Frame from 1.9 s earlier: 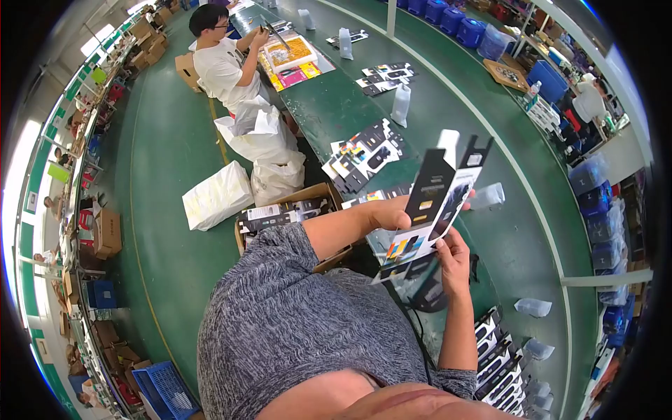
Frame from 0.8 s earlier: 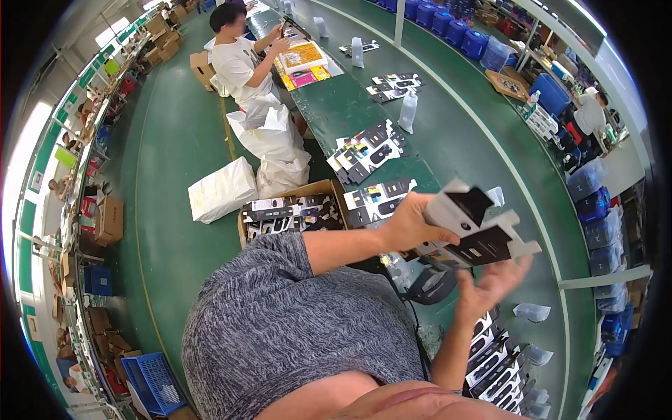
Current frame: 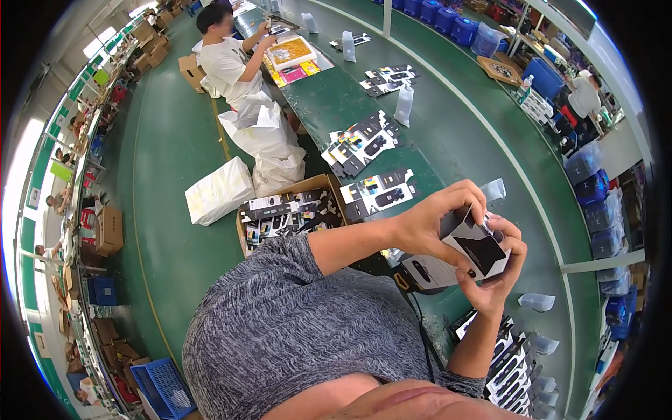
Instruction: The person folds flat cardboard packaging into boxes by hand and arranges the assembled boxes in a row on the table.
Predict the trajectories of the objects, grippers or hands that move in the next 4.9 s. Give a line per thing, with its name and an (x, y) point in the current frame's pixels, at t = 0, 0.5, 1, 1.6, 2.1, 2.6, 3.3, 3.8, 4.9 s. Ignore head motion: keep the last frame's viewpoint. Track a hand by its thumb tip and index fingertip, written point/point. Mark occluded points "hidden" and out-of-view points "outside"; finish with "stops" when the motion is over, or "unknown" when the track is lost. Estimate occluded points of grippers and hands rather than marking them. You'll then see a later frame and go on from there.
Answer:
black and white cardboard box: (457, 255) (463, 277) (466, 289) (436, 249) (444, 254) (510, 350) stops
black and white cardboard box: (378, 194) (378, 194) (378, 194) (378, 194) (378, 194) (378, 194) (382, 189) (408, 197) (458, 252)
left hand: (463, 272)/(482, 225) (479, 291)/(521, 273) (429, 325)/(511, 237) (428, 286)/(487, 244) (437, 273)/(483, 251) (424, 291)/(465, 278) (365, 210)/(361, 180) (388, 209)/(389, 202) (442, 289)/(472, 242)
right hand: (457, 271)/(500, 239) (500, 293)/(509, 245) (478, 321)/(499, 293) (454, 258)/(462, 230) (431, 288)/(486, 259) (487, 364)/(501, 372) (446, 353)/(461, 351) (432, 337)/(446, 332) (450, 273)/(488, 253)

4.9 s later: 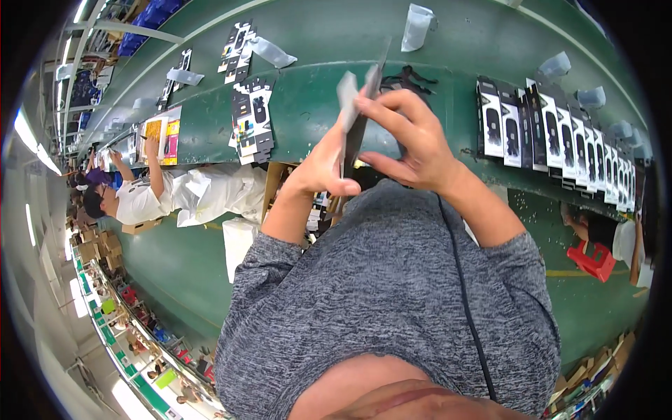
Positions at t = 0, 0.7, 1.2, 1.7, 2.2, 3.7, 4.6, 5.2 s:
black and white cardboard box: (357, 121) (366, 147) (378, 143) (405, 150) (436, 163) (398, 149) (379, 159) (382, 159)
left hand: (360, 189)/(365, 93) (368, 151)/(338, 82) (374, 151)/(341, 104) (378, 139)/(353, 74) (349, 163)/(348, 76) (415, 197)/(414, 103) (409, 204)/(397, 109) (407, 208)/(387, 101)
right hand: (369, 151)/(362, 97) (380, 179)/(370, 108) (381, 153)/(377, 103) (390, 141)/(394, 99) (411, 150)/(405, 113) (398, 151)/(393, 106) (384, 151)/(382, 110) (412, 147)/(382, 107)

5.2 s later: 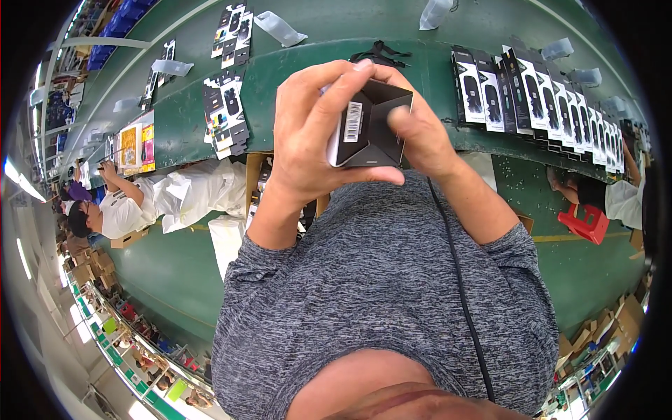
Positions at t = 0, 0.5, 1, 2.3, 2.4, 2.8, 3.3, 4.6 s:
black and white cardboard box: (362, 123) (328, 105) (456, 93) (479, 74) (475, 75) (513, 89) stops
black and white cardboard box: (227, 110) (227, 110) (227, 110) (227, 110) (227, 110) (227, 110) (227, 110) (241, 80)
left hand: (394, 178)/(361, 63) (383, 146)/(391, 81) (463, 158)/(505, 131) (448, 107)/(443, 79) (446, 108)/(441, 84) (523, 73)/(521, 43) (207, 355)/(187, 296) (244, 114)/(239, 113)
right hand: (393, 110)/(356, 75) (380, 124)/(365, 85) (481, 143)/(485, 125) (473, 122)/(467, 126) (466, 129)/(459, 135) (471, 225)/(473, 227) (461, 195)/(460, 196) (428, 223)/(426, 224)

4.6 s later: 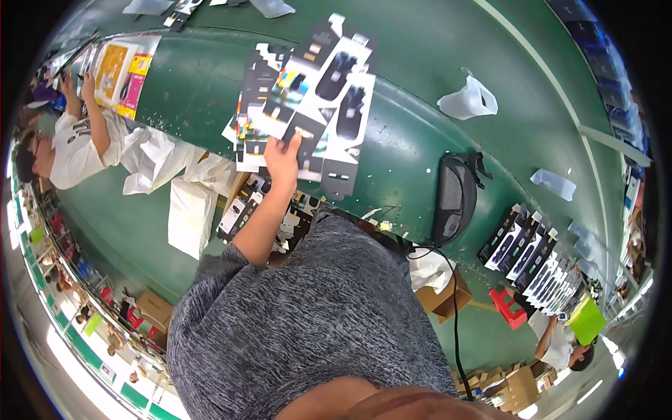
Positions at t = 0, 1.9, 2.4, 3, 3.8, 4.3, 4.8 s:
black and white cardboard box: (317, 86) (492, 314) (501, 276) (503, 313) (500, 354) stops
flat black and white box blank: (348, 131) (336, 148) stops
left hand: (299, 137)/(289, 127) (448, 368)/(510, 299) (497, 360)/(517, 286) (487, 360)/(530, 350) (494, 390)/(531, 388) (496, 386)/(538, 375) (487, 402)/(491, 391)
right hand: (411, 303)/(408, 302) (490, 378)/(520, 377) (456, 336)/(482, 304) (491, 370)/(547, 368) (491, 394)/(531, 407) (502, 408)/(531, 401) (495, 410)/(507, 396)

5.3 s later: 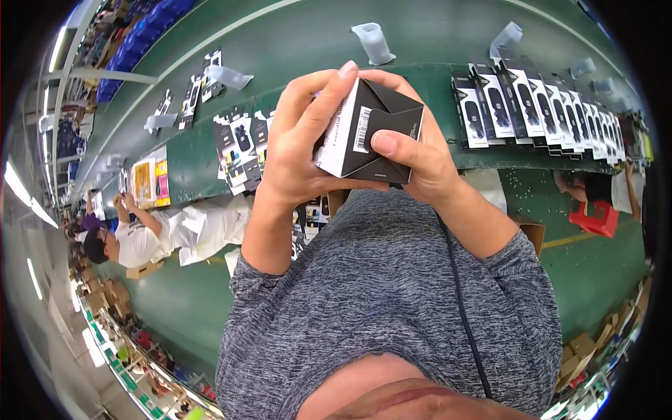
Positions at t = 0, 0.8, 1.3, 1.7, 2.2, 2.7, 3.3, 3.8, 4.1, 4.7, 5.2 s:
black and white cardboard box: (362, 131) (355, 133) (391, 129) (426, 103) (445, 114) (443, 113) (449, 112) stops
black and white cardboard box: (235, 145) (235, 145) (235, 145) (235, 145) (235, 145) (235, 145) (235, 145) (224, 152) (254, 106) (224, 115) (385, 98)
left hand: (384, 185)/(353, 70) (375, 178)/(347, 77) (403, 180)/(393, 70) (426, 127)/(464, 121) (429, 138)/(453, 131) (448, 154)/(445, 130) (284, 144)/(262, 138) (233, 167)/(225, 171) (259, 158)/(255, 146) (264, 173)/(260, 81) (390, 164)/(350, 92)
right hand: (374, 139)/(358, 83) (361, 131)/(352, 82) (428, 119)/(395, 79) (459, 158)/(464, 131) (474, 184)/(471, 178) (455, 155)/(451, 153) (493, 248)/(491, 251) (451, 208)/(452, 205) (323, 145)/(326, 120) (276, 159)/(233, 109) (428, 137)/(434, 97)

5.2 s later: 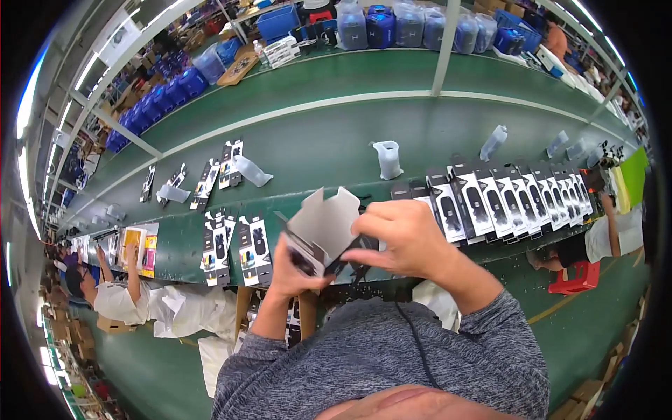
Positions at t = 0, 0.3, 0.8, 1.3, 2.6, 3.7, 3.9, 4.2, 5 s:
black and white cardboard box: (320, 233) (345, 239) (336, 253) (351, 271) (402, 266) (375, 268) (360, 246) (419, 219) (443, 212)
left hand: (334, 279)/(307, 220) (346, 259)/(296, 196) (341, 269)/(299, 203) (352, 280)/(314, 226) (382, 296)/(353, 262) (366, 304)/(372, 223) (360, 272)/(390, 242) (404, 243)/(430, 240) (437, 248)/(443, 221)
right hand: (356, 260)/(358, 230) (354, 288)/(346, 239) (342, 279)/(366, 201) (363, 284)/(373, 215) (368, 277)/(392, 269) (382, 271)/(374, 233) (372, 291)/(386, 240) (408, 295)/(434, 260) (445, 343)/(450, 338)

